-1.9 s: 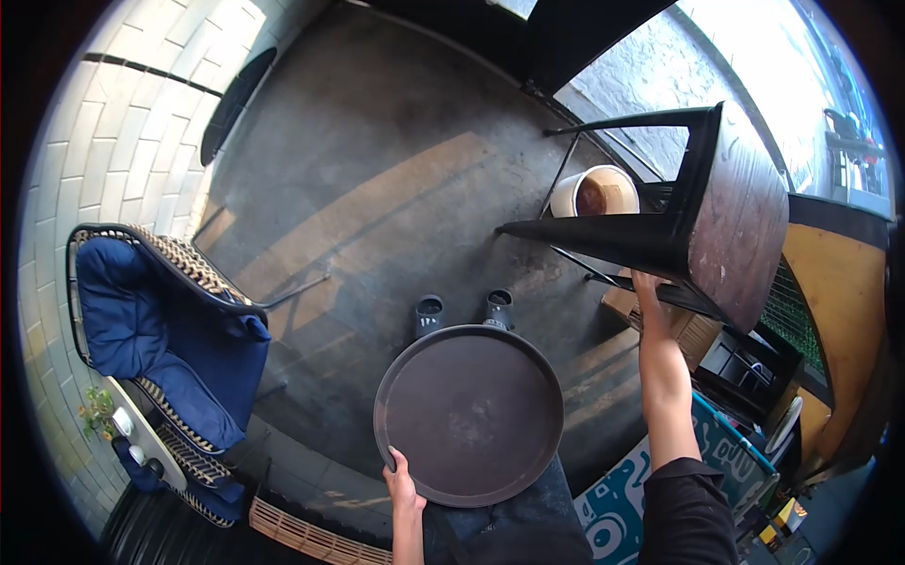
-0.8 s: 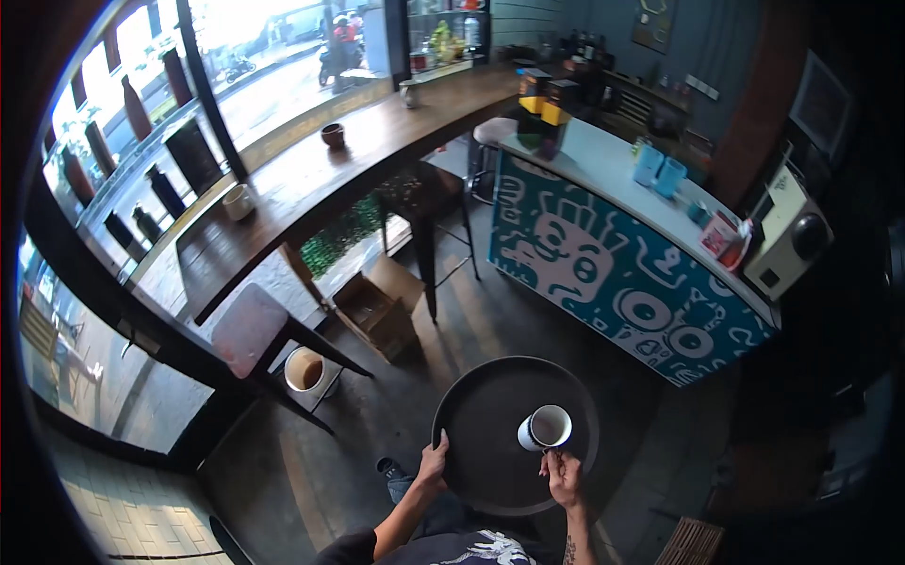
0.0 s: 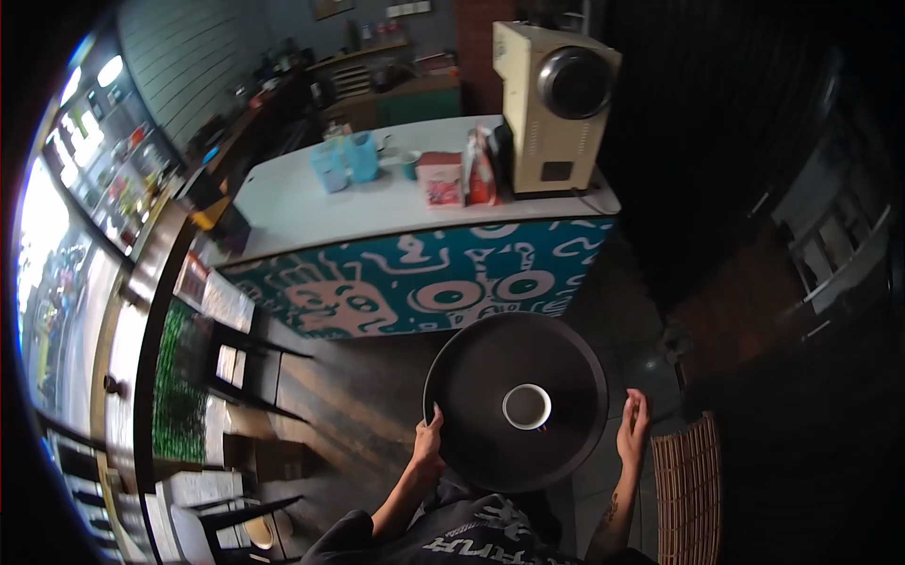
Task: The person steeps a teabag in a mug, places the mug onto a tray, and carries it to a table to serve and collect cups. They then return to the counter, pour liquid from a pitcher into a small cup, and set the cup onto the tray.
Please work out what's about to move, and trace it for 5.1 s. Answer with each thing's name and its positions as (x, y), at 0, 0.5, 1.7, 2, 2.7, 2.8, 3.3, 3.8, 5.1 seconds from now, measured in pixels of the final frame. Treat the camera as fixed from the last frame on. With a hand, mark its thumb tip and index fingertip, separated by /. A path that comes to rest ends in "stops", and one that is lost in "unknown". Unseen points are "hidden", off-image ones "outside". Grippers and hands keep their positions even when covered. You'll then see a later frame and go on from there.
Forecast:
round dark serving tray: (516, 403) (659, 277) (649, 140) (619, 114) (553, 85) (545, 78) (494, 65) (443, 64) (418, 76)
white mug with gold handle: (526, 408) (650, 300) (655, 151) (622, 123) (553, 92) (545, 87) (493, 79) (443, 77) (424, 85)
left hand: (437, 403)/(451, 415) (590, 275)/(595, 288) (625, 153)/(627, 160) (606, 125)/(609, 131) (558, 104)/(556, 111) (546, 97)/(544, 105) (500, 89)/(499, 94) (444, 85)/(445, 91) (401, 93)/(406, 99)
right hand: (630, 399)/(628, 393) (701, 307)/(701, 310) (672, 141)/(668, 145) (632, 114)/(625, 114) (549, 78)/(543, 80) (539, 74)/(533, 76) (485, 68)/(480, 70) (443, 67)/(438, 70) (442, 79)/(442, 77)

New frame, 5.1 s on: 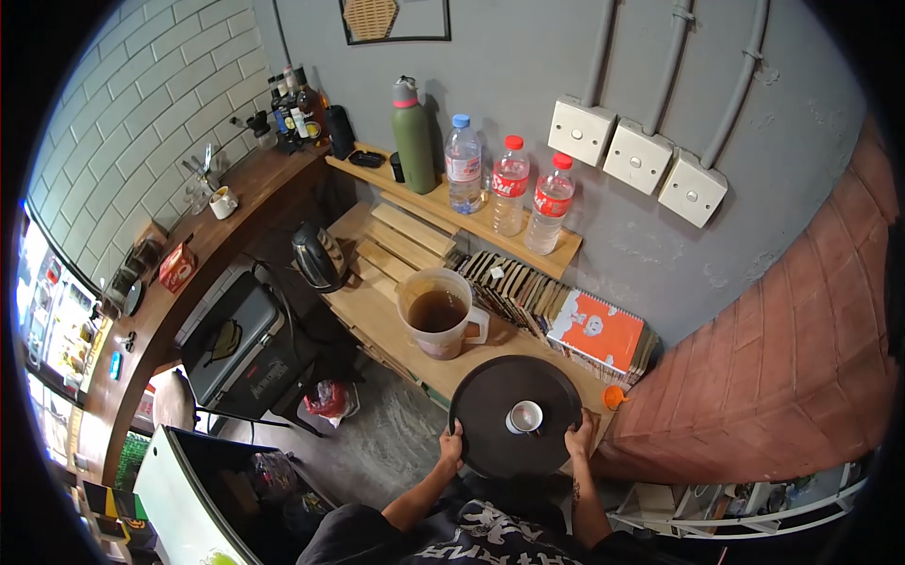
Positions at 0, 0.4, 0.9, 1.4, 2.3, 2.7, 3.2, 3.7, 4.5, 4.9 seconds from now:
round dark serving tray: (516, 417) (529, 402) (510, 417) hidden hidden hidden hidden hidden hidden hidden
white mug with gold handle: (525, 417) (537, 404) (438, 423) outside outside outside hidden hidden hidden hidden
left hand: (457, 419)/(463, 424) (471, 407)/(467, 420) (423, 459)/(425, 459) outside outside outside unknown
right hand: (573, 427)/(580, 412) (544, 429)/(546, 420) (453, 437)/(466, 432) outside outside outside outside outside outside outside

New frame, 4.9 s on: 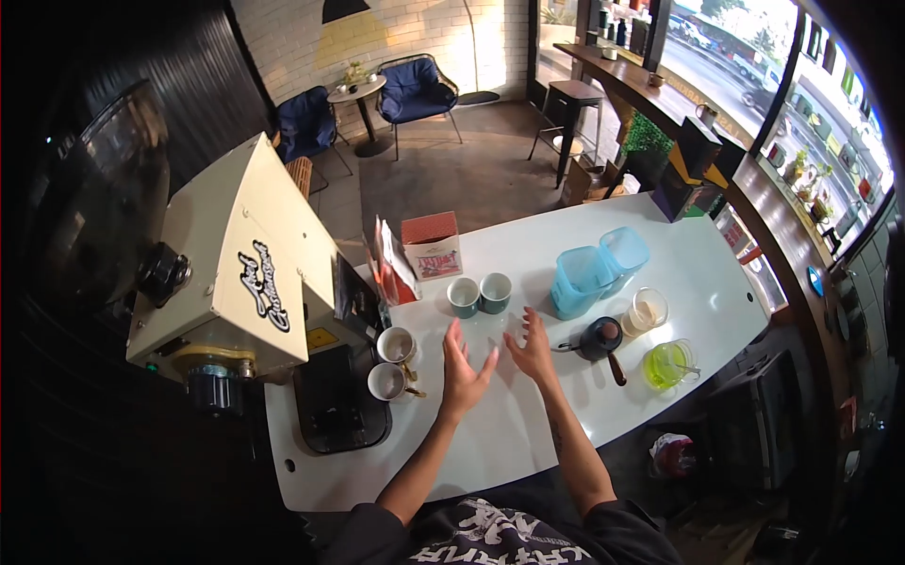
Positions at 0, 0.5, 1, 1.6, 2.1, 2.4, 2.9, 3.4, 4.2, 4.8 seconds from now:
small teal cup: (495, 292) (495, 292) (511, 353) (560, 403) (560, 401) (558, 402) (578, 400) (591, 399) stops
small teal cup: (464, 297) (463, 298) (472, 354) (493, 376) stops
glass pitcher of green drink with spoon: (667, 364) (667, 364) (667, 364) (667, 364) (667, 364) (667, 364) (668, 364) (673, 379) (645, 396) (635, 390)
left hand: (496, 354)/(464, 321) (482, 308)/(451, 287) (492, 365)/(463, 339) (514, 397)/(485, 356) (569, 441)/(549, 395) (575, 416)/(556, 382) (595, 407)/(581, 383) (605, 410)/(595, 383) stops
right hand: (504, 335)/(526, 306) (488, 306)/(506, 275) (503, 369)/(531, 338) (550, 419)/(578, 389) (673, 420)/(677, 423) (692, 389)/(707, 383) (694, 359)/(689, 374) (697, 373)/(698, 392) (655, 387)/(675, 398) (641, 384)/(665, 392)

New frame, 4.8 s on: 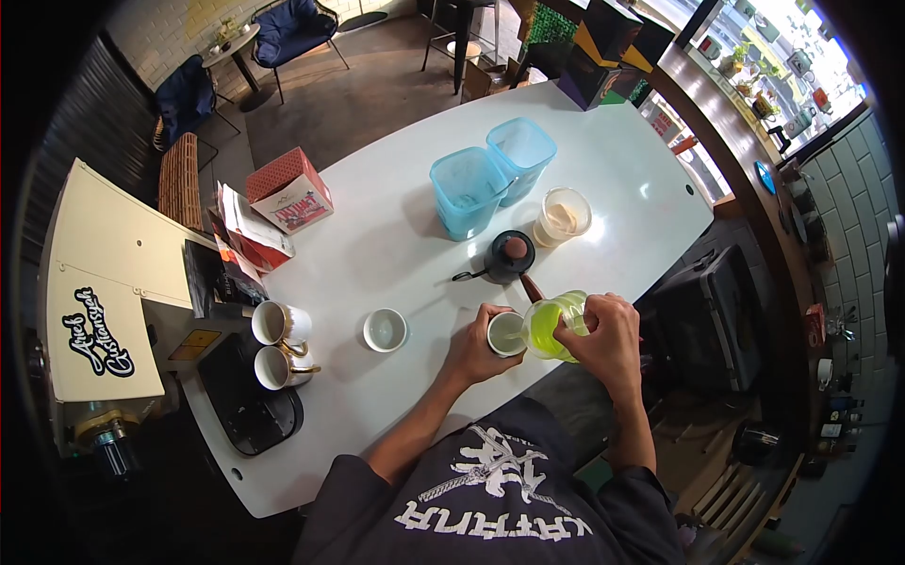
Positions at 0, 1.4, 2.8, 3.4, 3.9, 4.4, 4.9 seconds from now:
small teal cup: (508, 335) (508, 334) (496, 336) (482, 338) stops
glass pitcher of green drink with spoon: (559, 326) (573, 324) (583, 328) (598, 317) (590, 315) (582, 304) (576, 293)
left hand: (526, 351)/(505, 312) (527, 350)/(507, 313) (522, 352)/(502, 317) (512, 358)/(495, 316) stops
right hand: (564, 321)/(599, 330) (581, 325)/(614, 329) (601, 313)/(622, 334) (626, 303)/(635, 329) (618, 302)/(625, 327) (610, 295)/(615, 319) (606, 287)/(610, 312)

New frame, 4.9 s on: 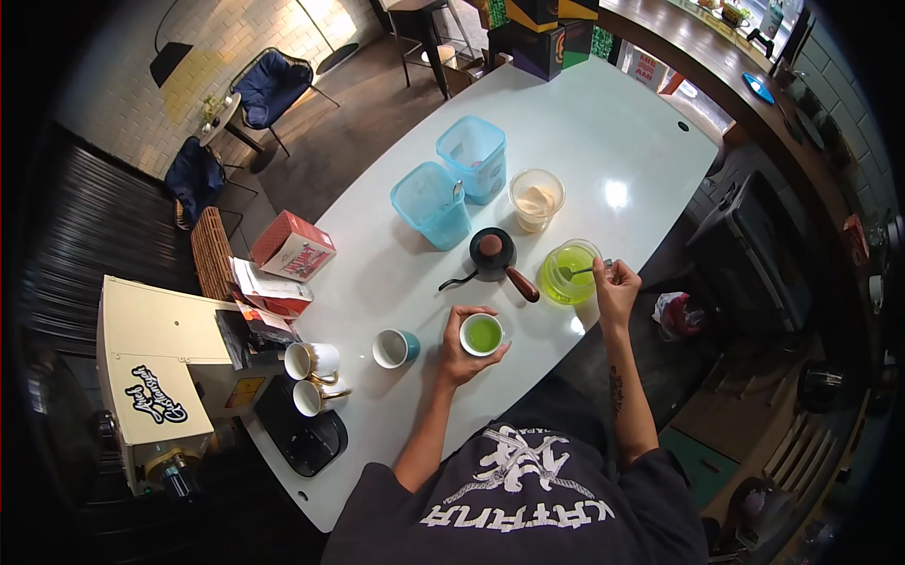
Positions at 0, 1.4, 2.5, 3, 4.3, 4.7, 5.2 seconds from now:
round dark serving tray: hidden outside outside (660, 548) (465, 509) (463, 497) (443, 553)
small teal cup: (481, 335) (479, 331) (479, 331) (479, 331) (483, 329) (480, 351) (432, 527)
left hand: (508, 348)/(483, 313) (610, 529)/(622, 512) (675, 548)/(678, 541) (624, 537)/(634, 523) (435, 546)/(441, 520) (446, 543)/(446, 517) outside/(437, 553)
right hand: (598, 259)/(609, 285) (644, 555)/(642, 553) outside (692, 537)/(704, 527) (482, 356)/(486, 306) (476, 382)/(472, 343) (445, 549)/(414, 523)

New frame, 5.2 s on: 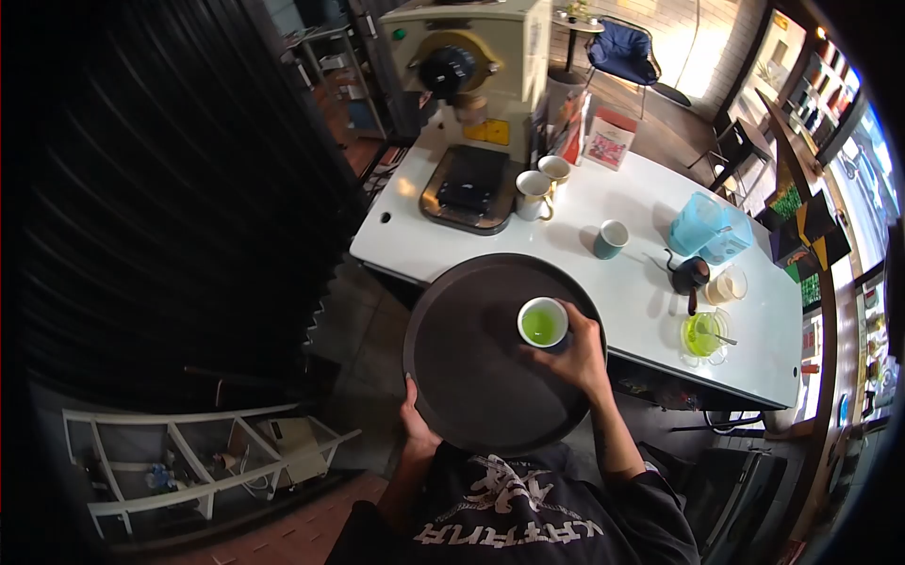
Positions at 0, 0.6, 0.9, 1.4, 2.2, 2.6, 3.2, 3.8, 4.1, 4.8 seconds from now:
round dark serving tray: (503, 353) (339, 369) (270, 338) (242, 245) (259, 148) (289, 116) (357, 54) (428, 24) (452, 18) (514, 6)
small teal cup: (543, 323) (369, 363) (305, 344) (272, 267) (279, 170) (306, 138) (369, 77) (436, 42) (460, 35) (517, 22)
left hand: (407, 380)/(436, 365) (301, 417)/(317, 398) (268, 401)/(279, 380) (231, 309)/(242, 294) (250, 163)/(257, 159) (281, 129)/(288, 125) (345, 68)/(353, 65) (420, 31)/(428, 30) (443, 25)/(451, 25) (494, 13)/(494, 17)
right hand: (529, 347)/(549, 303) (347, 391)/(343, 341) (329, 290)/(336, 261) (297, 216)/(304, 202) (314, 162)/(325, 154) (337, 132)/(349, 126) (399, 77)/(410, 72) (456, 46)/(468, 45) (477, 38)/(490, 40) (544, 23)/(551, 24)

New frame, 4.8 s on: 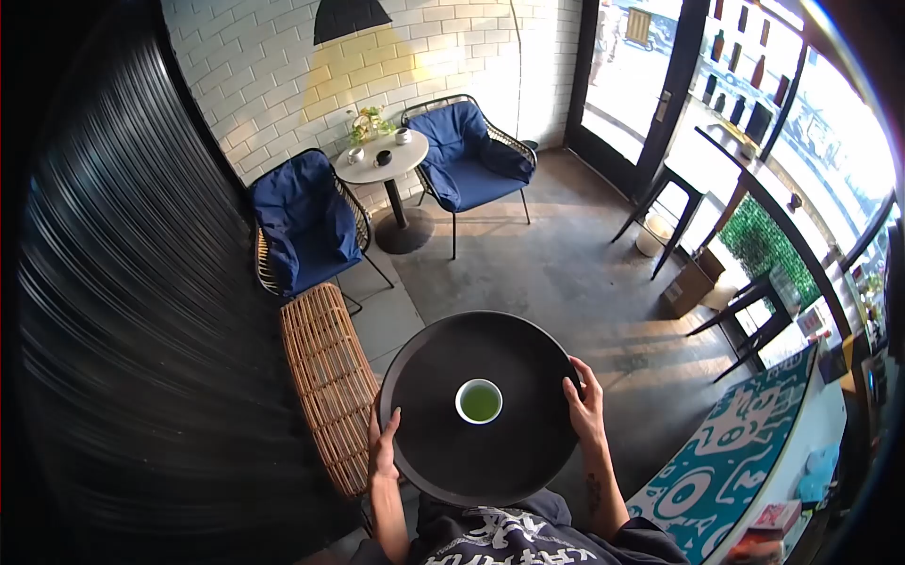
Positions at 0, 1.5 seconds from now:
round dark serving tray: (481, 408) (377, 168)
small teal cup: (478, 401) (376, 168)
left hand: (397, 413)/(383, 393) (332, 192)/(339, 205)
right hand: (565, 379)/(569, 358) (414, 136)/(414, 135)

